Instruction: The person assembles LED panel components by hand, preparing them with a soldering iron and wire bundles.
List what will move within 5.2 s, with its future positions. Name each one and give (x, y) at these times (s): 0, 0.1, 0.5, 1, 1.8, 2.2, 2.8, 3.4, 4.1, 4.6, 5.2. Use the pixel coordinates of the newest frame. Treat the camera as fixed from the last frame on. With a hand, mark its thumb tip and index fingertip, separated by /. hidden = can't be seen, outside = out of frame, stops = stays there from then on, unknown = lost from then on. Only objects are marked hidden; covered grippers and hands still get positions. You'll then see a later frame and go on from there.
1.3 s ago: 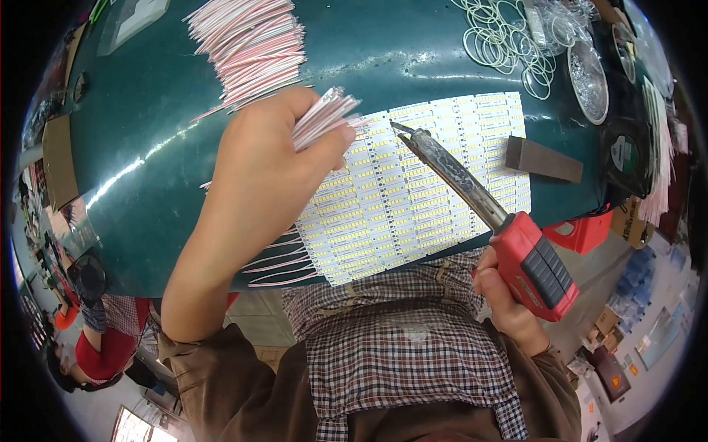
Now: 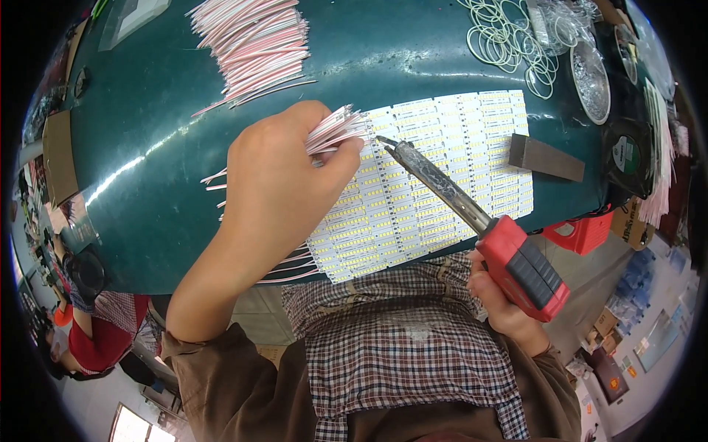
small bundle of pink and white wires: (334, 130) (334, 130) (335, 133) (333, 125) (337, 145) (338, 146) (338, 144) (338, 140) (279, 112) (334, 142) (329, 135)
left hand: (351, 142)/(327, 142) (352, 143)/(329, 141) (353, 145)/(330, 143) (345, 137)/(332, 136) (356, 158)/(335, 155) (351, 160)/(332, 153) (353, 158)/(334, 146) (349, 152)/(336, 147) (300, 106)/(302, 110) (357, 151)/(340, 152) (344, 150)/(330, 149)

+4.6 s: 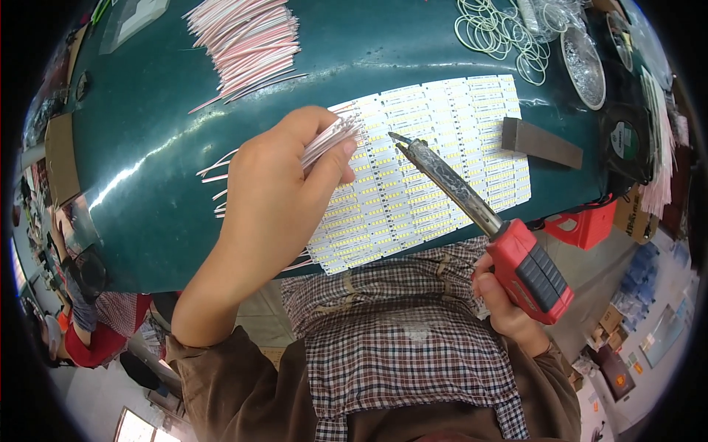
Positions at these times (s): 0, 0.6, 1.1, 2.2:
red-handled soldering iron: (499, 232) (496, 231) (490, 233) (482, 231)
left hand: (351, 149)/(335, 150) (339, 148)/(325, 148) (344, 155)/(321, 147) (345, 161)/(332, 143)

